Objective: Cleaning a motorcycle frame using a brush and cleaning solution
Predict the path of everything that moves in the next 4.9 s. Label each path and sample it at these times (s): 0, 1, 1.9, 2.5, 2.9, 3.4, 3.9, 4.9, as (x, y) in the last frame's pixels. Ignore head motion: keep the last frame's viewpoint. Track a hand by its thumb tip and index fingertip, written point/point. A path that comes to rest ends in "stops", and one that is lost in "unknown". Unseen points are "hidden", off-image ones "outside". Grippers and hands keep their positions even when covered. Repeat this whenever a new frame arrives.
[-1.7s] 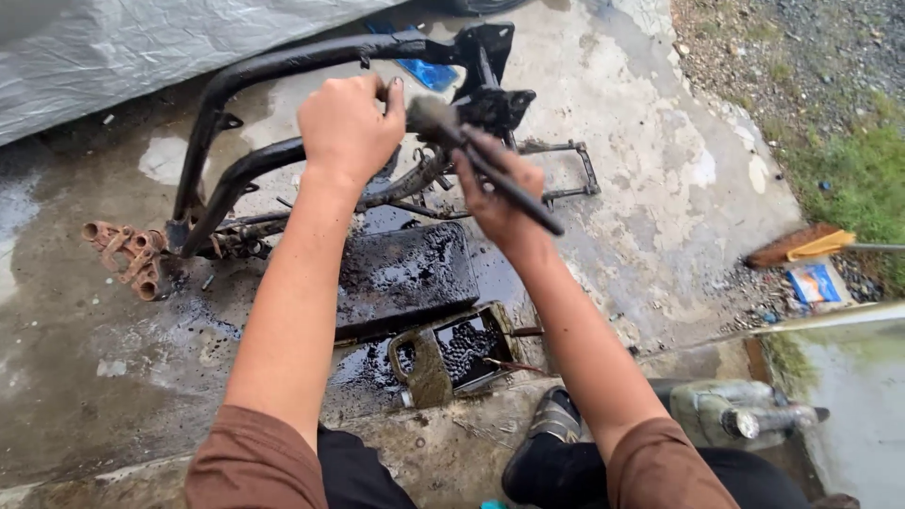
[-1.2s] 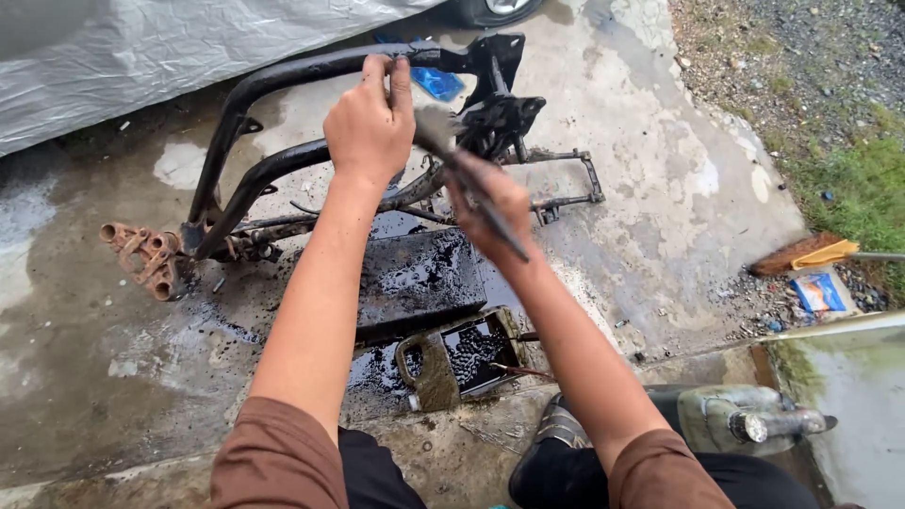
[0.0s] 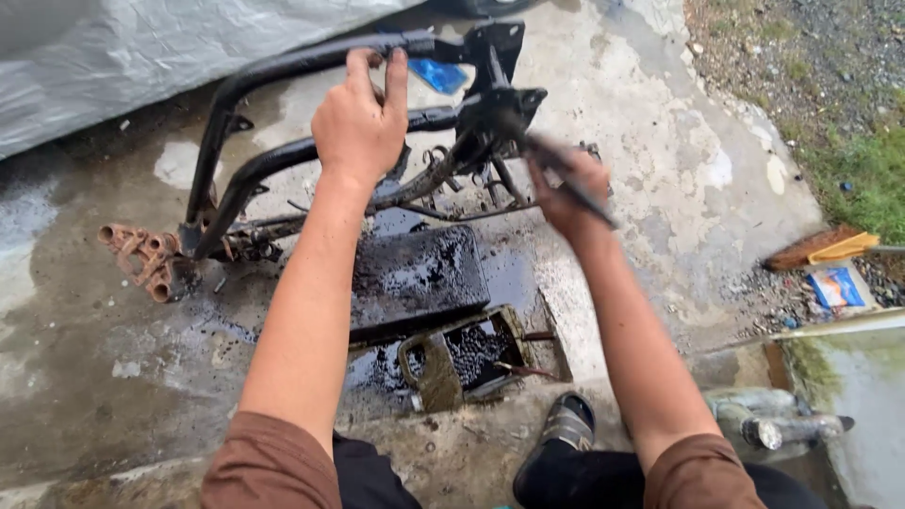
black-handled paintbrush: (552, 164) (561, 117) (550, 120) (566, 128) (588, 136) (601, 135) (592, 125) (593, 132)
left hand: (402, 55)/(384, 67) (428, 79)/(382, 77) (426, 75)/(382, 76) (425, 75)/(382, 77) (429, 76)/(384, 73) (442, 121)/(396, 102) (435, 112)/(390, 100) (436, 119)/(387, 107)
right hand: (524, 153)/(529, 137) (538, 118)/(532, 95) (523, 125)/(522, 98) (526, 136)/(525, 115) (558, 128)/(562, 108) (569, 132)/(572, 113) (568, 125)/(573, 102) (563, 130)/(568, 109)

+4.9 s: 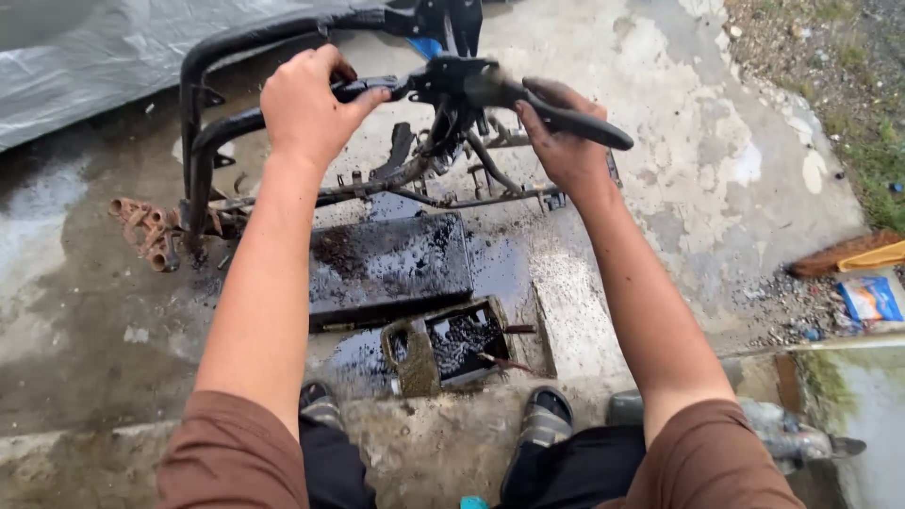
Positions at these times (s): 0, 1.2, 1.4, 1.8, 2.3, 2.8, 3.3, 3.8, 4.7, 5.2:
black-handled paintbrush: (549, 110) (560, 105) (568, 123) (501, 328) (477, 353) (480, 312) (502, 145) (482, 120) (493, 139) (507, 135)
left hand: (394, 96)/(345, 84) (392, 98)/(350, 86) (394, 98)/(349, 85) (399, 92)/(354, 82) (402, 93)/(359, 82) stops
right hand: (516, 108)/(524, 86) (524, 104)/(530, 79) (534, 119)/(540, 106) (491, 337)/(493, 342) (471, 359)/(482, 354) (467, 322)/(467, 327) (476, 127)/(477, 101) (470, 123)/(459, 104) (464, 131)/(459, 114) (468, 121)/(462, 103)

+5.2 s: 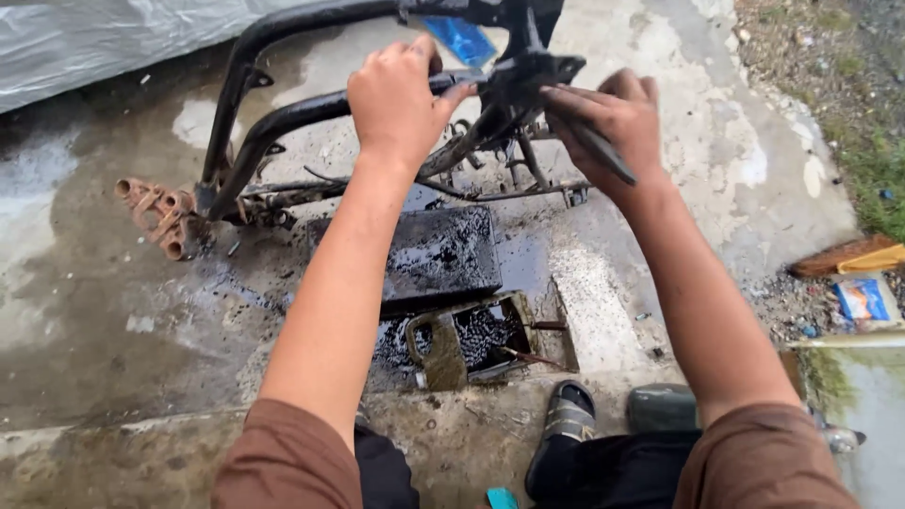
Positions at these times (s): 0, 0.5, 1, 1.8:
black-handled paintbrush: (583, 134) (575, 117) (558, 119) (571, 111)

